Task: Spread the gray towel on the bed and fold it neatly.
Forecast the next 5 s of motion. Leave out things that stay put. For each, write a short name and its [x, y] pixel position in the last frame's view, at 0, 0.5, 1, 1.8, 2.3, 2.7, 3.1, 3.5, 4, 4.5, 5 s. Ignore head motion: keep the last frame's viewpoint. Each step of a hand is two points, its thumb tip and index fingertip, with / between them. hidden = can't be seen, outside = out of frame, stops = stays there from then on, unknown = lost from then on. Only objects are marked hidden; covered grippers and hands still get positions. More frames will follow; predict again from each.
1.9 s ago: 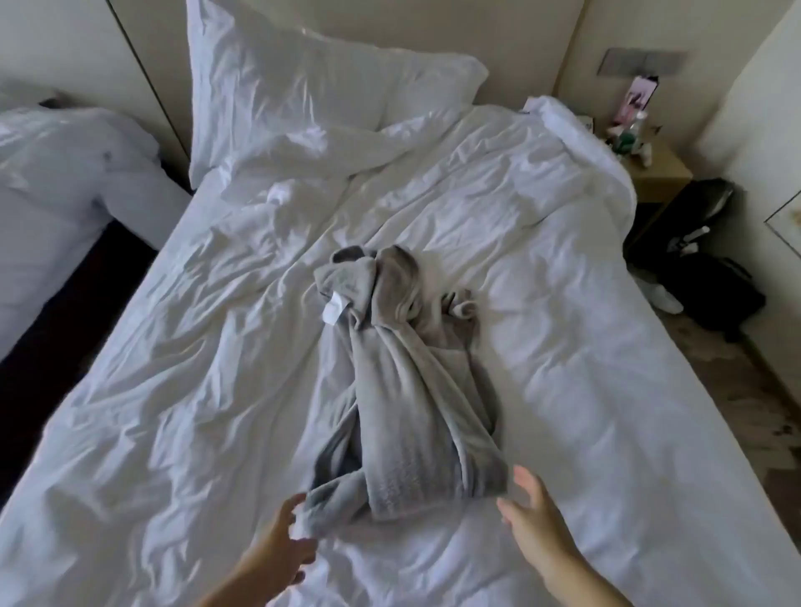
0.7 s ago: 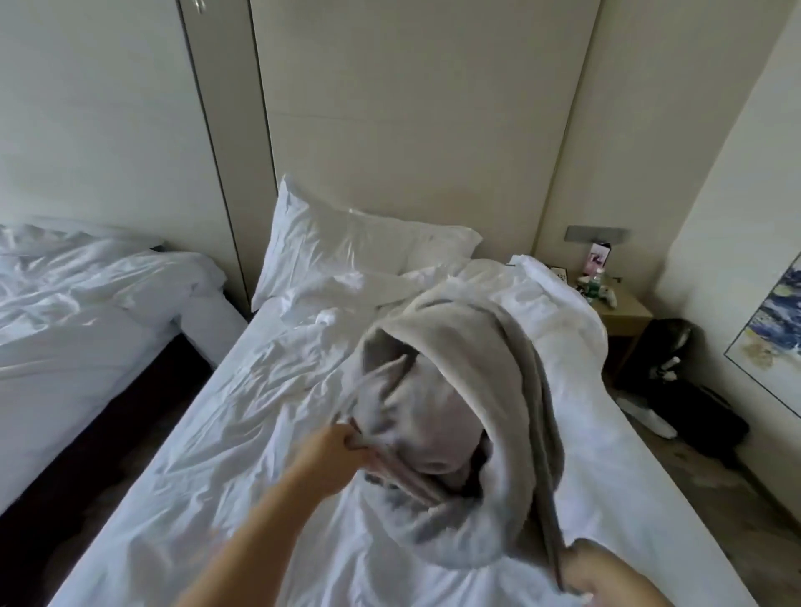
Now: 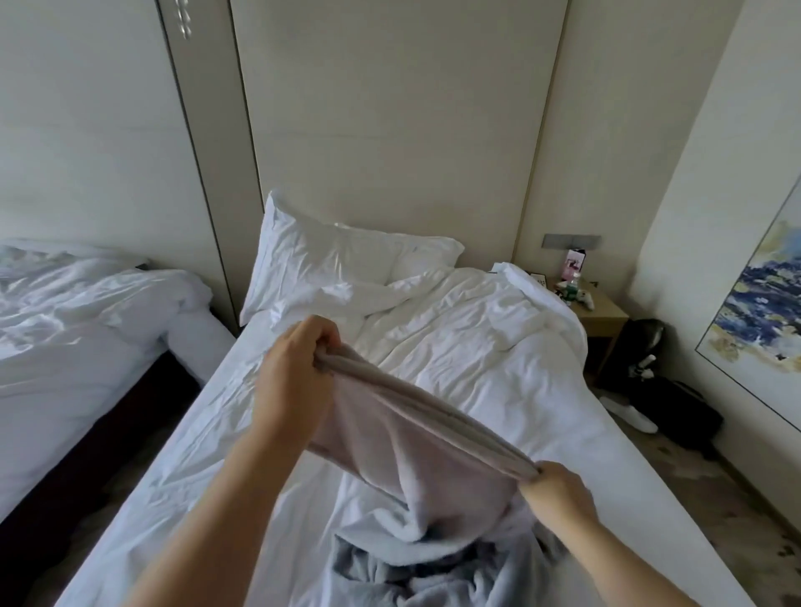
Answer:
gray towel: [432, 482] [452, 463] [407, 469] [466, 448] [444, 481] [423, 439] [487, 482] [480, 542] [468, 558] outside [507, 23]
left hand: [309, 371]/[334, 350] [421, 366]/[408, 378] [421, 350]/[378, 364] [365, 331]/[359, 361] [409, 363]/[438, 348] [323, 287]/[341, 271] [400, 483]/[429, 458] [374, 494]/[370, 429] [387, 529]/[376, 485] outside [349, 13]/outside
right hand: [526, 478]/[523, 488] [436, 363]/[411, 302] [405, 424]/[406, 371] [543, 374]/[544, 374] [464, 444]/[452, 407] [508, 436]/[501, 445] [507, 407]/[496, 394] [612, 474]/[619, 488] [544, 526]/[536, 521] outside outside

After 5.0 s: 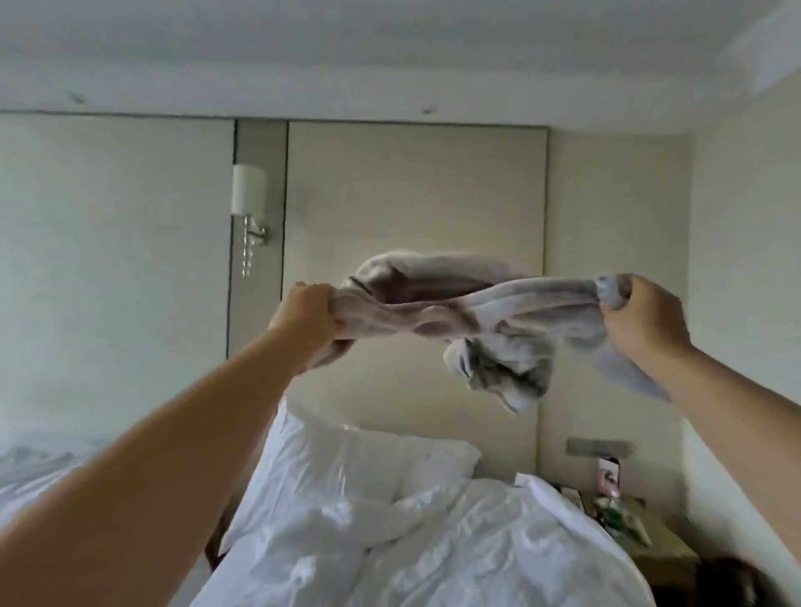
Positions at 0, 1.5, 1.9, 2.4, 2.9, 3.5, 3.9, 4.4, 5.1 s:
gray towel: [482, 313] outside outside outside outside outside outside outside hidden

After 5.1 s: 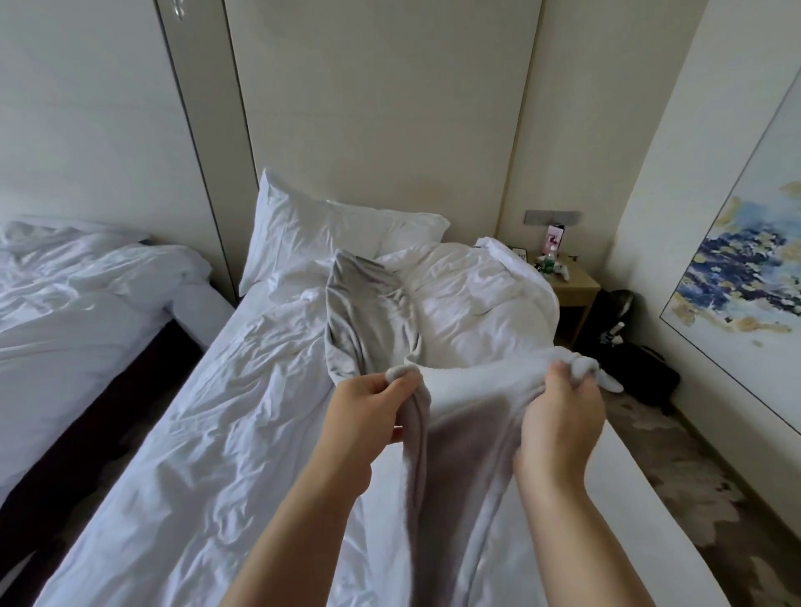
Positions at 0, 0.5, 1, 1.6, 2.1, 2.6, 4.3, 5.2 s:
gray towel: [444, 407] [393, 351] [410, 352] [404, 345] [391, 374] [356, 458] [369, 322] [386, 393]
left hand: [416, 369]/[427, 403] [409, 354]/[433, 386] [427, 348]/[459, 379] [430, 347]/[457, 382] [357, 349]/[383, 356] [149, 595]/[177, 577] [276, 237]/[278, 230] [273, 450]/[258, 465]
right hand: [560, 359]/[538, 362] [419, 386]/[414, 336] [458, 391]/[445, 347] [452, 383]/[431, 359] [425, 430]/[415, 393] [495, 560]/[478, 552] [472, 213]/[473, 205] [518, 470]/[526, 473]

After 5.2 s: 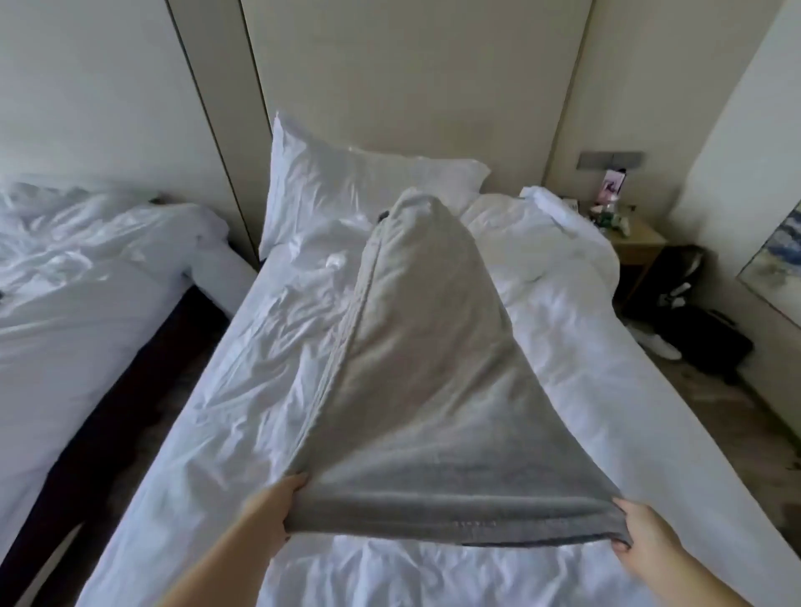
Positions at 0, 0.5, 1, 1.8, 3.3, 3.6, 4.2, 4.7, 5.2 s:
gray towel: [438, 394] [422, 522] outside outside [431, 554] [442, 561] outside outside outside
left hand: [311, 477]/[295, 491] outside outside outside outside outside outside outside outside
right hand: [616, 506]/[624, 508] outside outside outside outside outside outside outside outside

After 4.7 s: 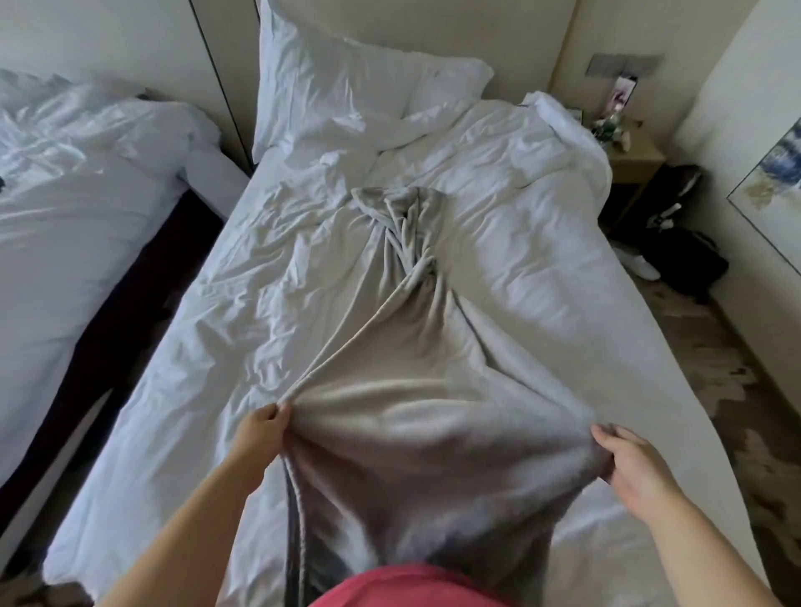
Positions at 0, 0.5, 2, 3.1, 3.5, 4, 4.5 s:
gray towel: [425, 419] [426, 446] [411, 380] [424, 358] [434, 355] [437, 389] [419, 403]
left hand: [289, 402]/[284, 426] [261, 557]/[263, 560] [349, 374]/[353, 383] [284, 303]/[280, 312] [300, 267]/[306, 283] [303, 328]/[317, 353] [290, 327]/[296, 339]
right hand: [589, 431]/[584, 429] [603, 578]/[602, 588] [391, 332]/[390, 341] [562, 288]/[559, 316] [571, 251]/[562, 248] [559, 330]/[558, 341] [576, 343]/[589, 356]

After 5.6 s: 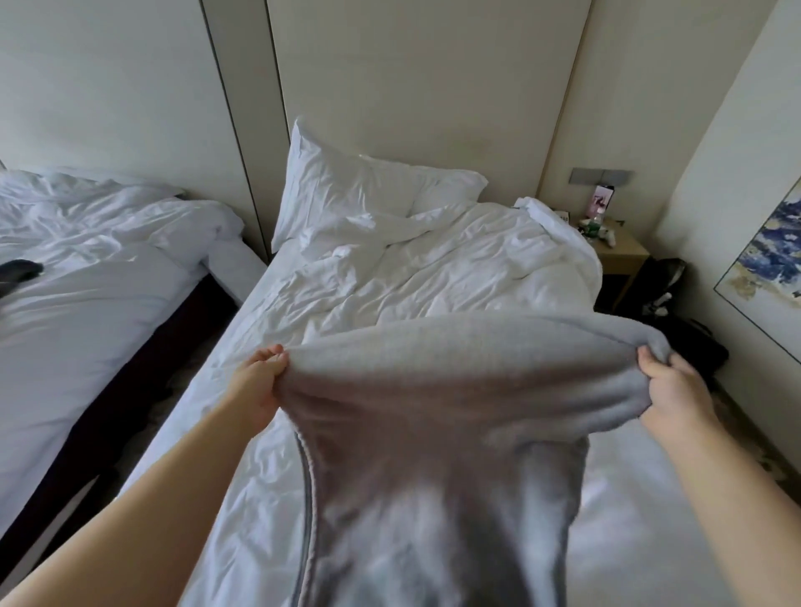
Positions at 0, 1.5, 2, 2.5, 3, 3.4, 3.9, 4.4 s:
gray towel: [451, 432] [472, 524] [484, 559] [499, 533] [498, 460] [515, 385] [513, 392] [513, 396]
left hand: [290, 353]/[288, 349] [457, 520]/[480, 521] [466, 475]/[468, 479] [497, 456]/[488, 447] [476, 367]/[477, 387] [493, 271]/[477, 304] [500, 266]/[510, 292] [513, 286]/[520, 289]
right hand: [635, 344]/[628, 336] [441, 460]/[452, 462] [537, 528]/[541, 544] [503, 447]/[496, 440] [508, 383]/[506, 383] [533, 261]/[529, 287] [510, 272]/[510, 272] [506, 281]/[506, 272]

